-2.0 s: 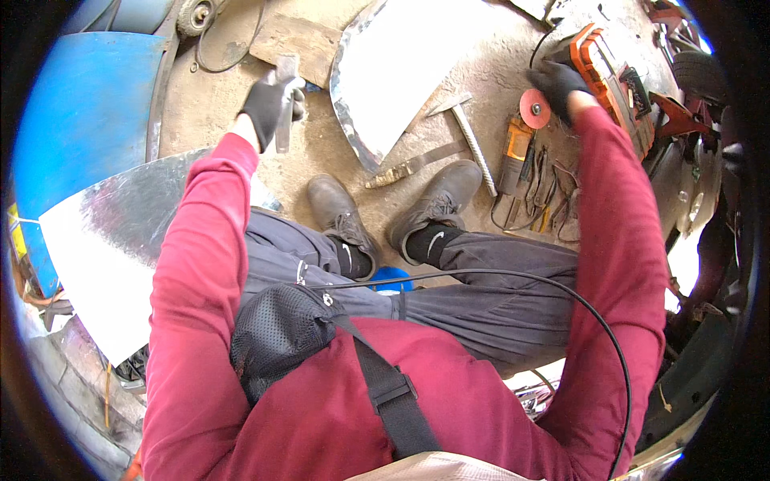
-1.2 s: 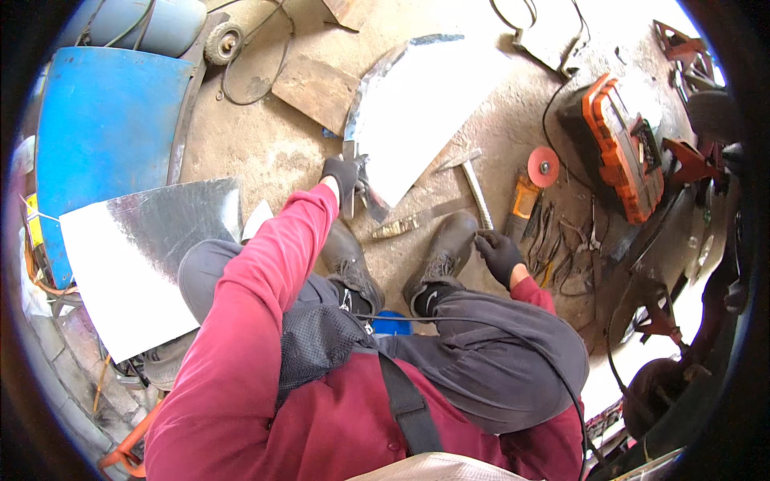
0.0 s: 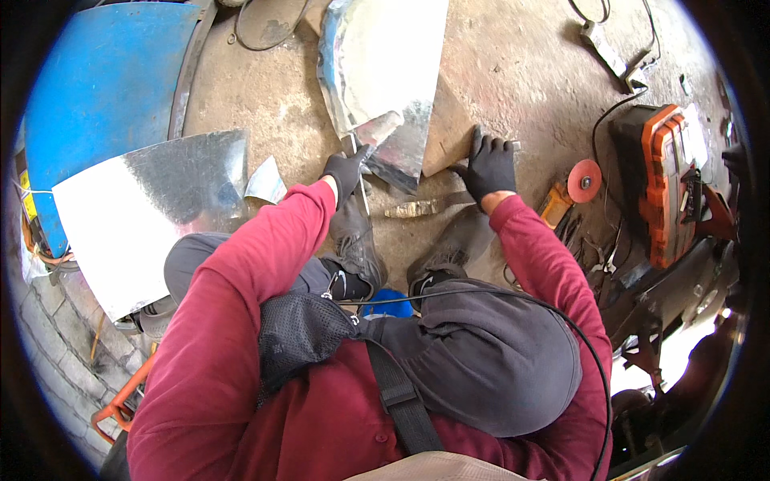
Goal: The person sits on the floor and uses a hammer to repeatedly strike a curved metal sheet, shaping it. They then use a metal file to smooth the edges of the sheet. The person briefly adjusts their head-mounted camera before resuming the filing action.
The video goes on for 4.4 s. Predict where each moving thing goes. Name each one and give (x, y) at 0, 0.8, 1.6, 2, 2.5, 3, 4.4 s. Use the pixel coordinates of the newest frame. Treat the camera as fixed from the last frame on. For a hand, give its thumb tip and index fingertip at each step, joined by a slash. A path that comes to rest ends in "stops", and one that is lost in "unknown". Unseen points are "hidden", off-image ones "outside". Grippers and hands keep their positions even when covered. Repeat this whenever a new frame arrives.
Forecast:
flat steel bar: (359, 174) (360, 187) (253, 120) (160, 75) (122, 150) (133, 169) (146, 187)
hammer with rebar handle: (508, 148) (503, 202) stops
left hand: (369, 147)/(364, 160) (382, 155)/(385, 161) (289, 95)/(286, 92) (187, 64)/(184, 64) (145, 144)/(142, 144) (152, 159)/(147, 162) (154, 177)/(157, 170)
right hand: (452, 165)/(480, 126) (491, 217)/(507, 192) (487, 310)/(501, 305) (473, 320)/(490, 321) (510, 297)/(529, 290) (542, 231)/(552, 222) (533, 328)/(531, 332)

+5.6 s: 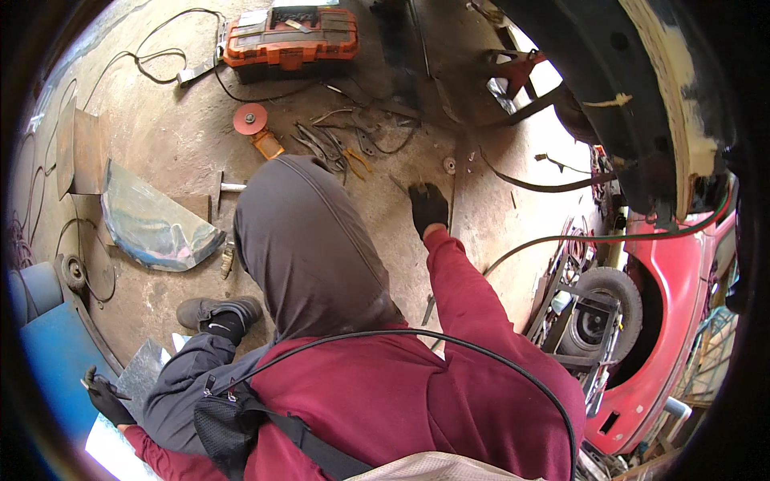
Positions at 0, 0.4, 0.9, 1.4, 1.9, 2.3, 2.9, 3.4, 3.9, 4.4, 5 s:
curved metal sheet: (154, 222) (154, 222) (154, 222) (154, 222) (152, 228) (155, 220) (156, 210) (153, 204) (157, 215) (161, 235) (142, 229)
flat steel bar: (102, 387) (85, 403) (73, 339) (129, 280) (151, 266) (158, 259) (197, 257) (167, 218) (178, 243) (182, 256) (157, 262)
metal try square: hidden hidden (116, 224) (134, 255) (134, 255) (134, 255) (140, 241) (133, 229) (148, 247) (150, 288) (114, 277)
green-handled scriber: (407, 190) (369, 83) (95, 140) (174, 172) (210, 205) (209, 182) (218, 185) (212, 182) (216, 204) (219, 196) (182, 175)
left hand: (94, 375)/(92, 367) (77, 393)/(71, 380) (77, 326)/(69, 311) (135, 278)/(133, 275) (154, 264)/(153, 265) (159, 255)/(158, 261) (204, 256)/(200, 262) (176, 215)/(178, 223) (186, 241)/(184, 248) (197, 255)/(198, 265) (168, 255)/(172, 260)
right hand: (412, 189)/(421, 184) (368, 85)/(377, 63) (101, 168)/(109, 165) (165, 191)/(173, 193) (209, 218)/(219, 207) (207, 197)/(216, 189) (213, 201)/(220, 191) (210, 196)/(212, 186) (219, 211)/(216, 201) (230, 206)/(227, 198) (183, 185)/(195, 177)

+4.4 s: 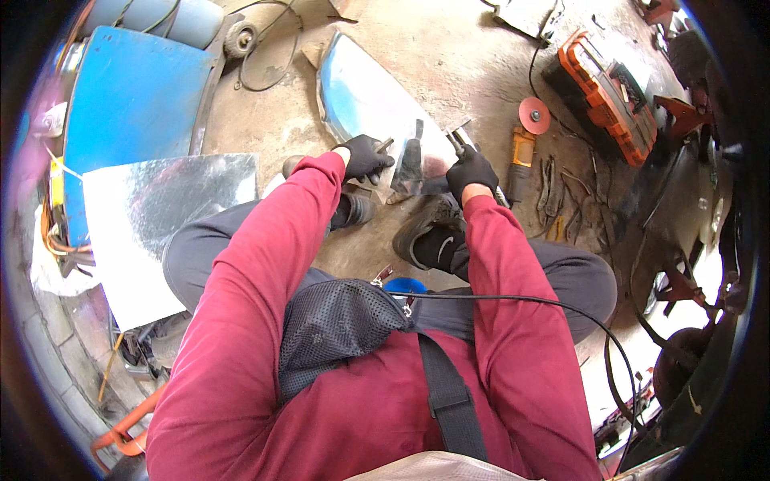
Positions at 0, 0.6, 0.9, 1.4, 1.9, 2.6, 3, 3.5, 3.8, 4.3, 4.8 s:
curved metal sheet: (379, 111) (361, 83) (352, 85) (355, 84) (355, 91) stops
flat steel bar: (380, 148) (346, 120) (347, 108) (378, 104) (373, 104) (300, 136) stops
metal try square: (385, 183) (330, 109) (328, 87) (367, 99) (375, 98) (358, 95) (359, 97) stops
green-handled scriber: (460, 144) (440, 87) (431, 84) (438, 128) (425, 137) (422, 137) (422, 138) (423, 139) (423, 137) (422, 137) (412, 117)
left hand: (393, 162)/(382, 167) (364, 128)/(360, 134) (366, 117)/(363, 123) (394, 115)/(389, 122) (390, 110)/(374, 118) (396, 123)/(387, 93) (397, 123)/(387, 94) (398, 123)/(388, 94) (399, 122)/(389, 93) (397, 128)/(390, 94) (396, 129)/(391, 94)
right hand: (461, 163)/(461, 152) (434, 96)/(446, 101) (426, 94)/(436, 97) (423, 134)/(434, 146) (408, 137)/(407, 150) (405, 136)/(406, 149) (406, 137)/(406, 148) (406, 136)/(407, 148) (407, 134)/(406, 146) (406, 136)/(406, 147) (409, 124)/(417, 113)

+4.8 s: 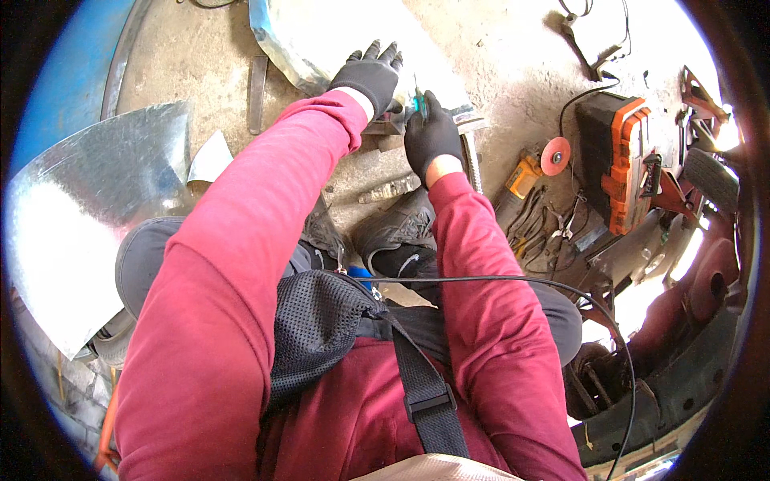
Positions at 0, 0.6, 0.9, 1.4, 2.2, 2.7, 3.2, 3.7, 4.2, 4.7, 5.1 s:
curved metal sheet: (349, 34) (349, 34) (349, 34) (349, 34) (349, 34) (349, 34) (355, 48) (357, 95) (422, 50) (409, 55) (410, 45)
metal try square: (395, 121) (394, 119) (395, 120) (395, 120) (374, 121) (369, 97) (416, 126) (330, 233) (325, 140) (404, 123) (363, 100)
green-handled scriber: (420, 101) (412, 82) (418, 118) (420, 77) (403, 121) (375, 112) (446, 99) (362, 219) (370, 132) (405, 120) (372, 69)
left hand: (389, 103)/(397, 54) (389, 101)/(396, 57) (393, 103)/(397, 56) (391, 101)/(398, 56) (374, 99)/(376, 61) (352, 95)/(365, 63) (294, 45)/(291, 55) (288, 41)/(278, 53) (345, 1)/outside (319, 69)/(315, 63) (314, 60)/(293, 37)
right hand: (415, 112)/(427, 96) (416, 97)/(417, 88) (413, 139)/(417, 135) (421, 89)/(424, 85) (380, 118)/(397, 125) (359, 121)/(370, 121) (435, 107)/(438, 118) (346, 234)/(351, 245) (350, 139)/(345, 143) (406, 135)/(413, 138) (378, 77)/(381, 73)

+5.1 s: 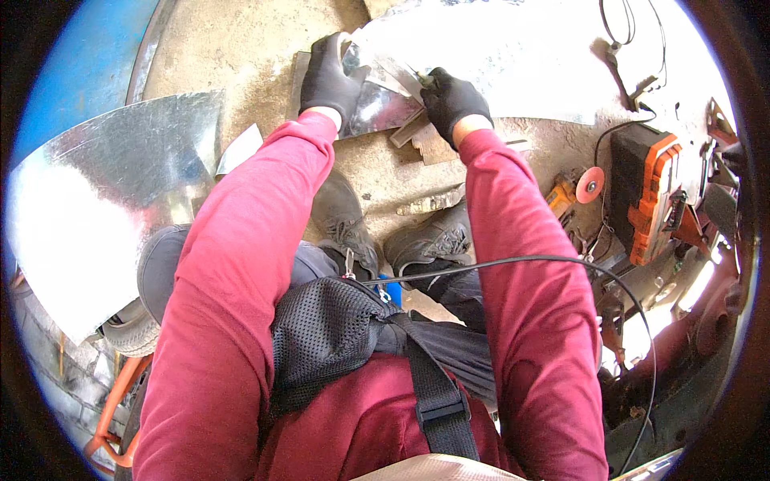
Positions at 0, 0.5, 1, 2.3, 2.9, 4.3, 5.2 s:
metal try square: (411, 111) (410, 103) (411, 100) (408, 103) (409, 100) (414, 101) (313, 49)
green-handled scriber: (423, 79) (438, 107) (437, 97) (434, 96) (433, 91) (433, 94) (423, 164)
left hand: (365, 64)/(344, 37) (372, 76)/(372, 55) (390, 79)/(369, 49) (392, 82)/(372, 49) (393, 81)/(373, 48) (402, 87)/(374, 50) (257, 58)/(261, 66)
right hand: (429, 89)/(432, 84) (426, 107)/(438, 107) (424, 101)/(437, 108) (426, 104)/(437, 110) (424, 100)/(436, 106) (451, 116)/(444, 107) (410, 162)/(417, 157)

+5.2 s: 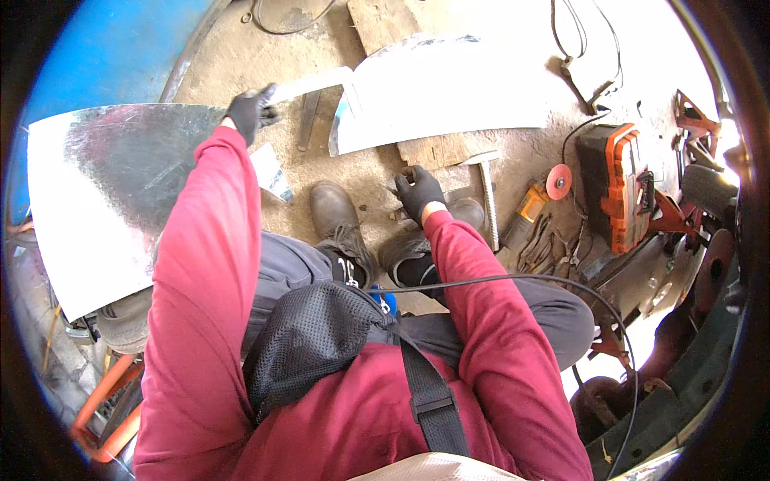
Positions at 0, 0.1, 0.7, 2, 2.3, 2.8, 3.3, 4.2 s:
metal try square: (315, 82) (283, 60) (271, 115) stops
clear amber safety glasses: hidden hidden hidden hidden hidden hidden outside (368, 8)
left hand: (270, 87)/(271, 95) (243, 83)/(249, 91) (296, 54)/(294, 55) (303, 48)/(311, 39) (374, 79)/(380, 58) outside outside outside
right hand: (395, 176)/(402, 173) (399, 177)/(405, 175) (429, 181)/(432, 180) (461, 304)/(458, 299) (447, 304)/(443, 301) (474, 319)/(470, 316) (441, 314)/(439, 312) (442, 311)/(452, 308)

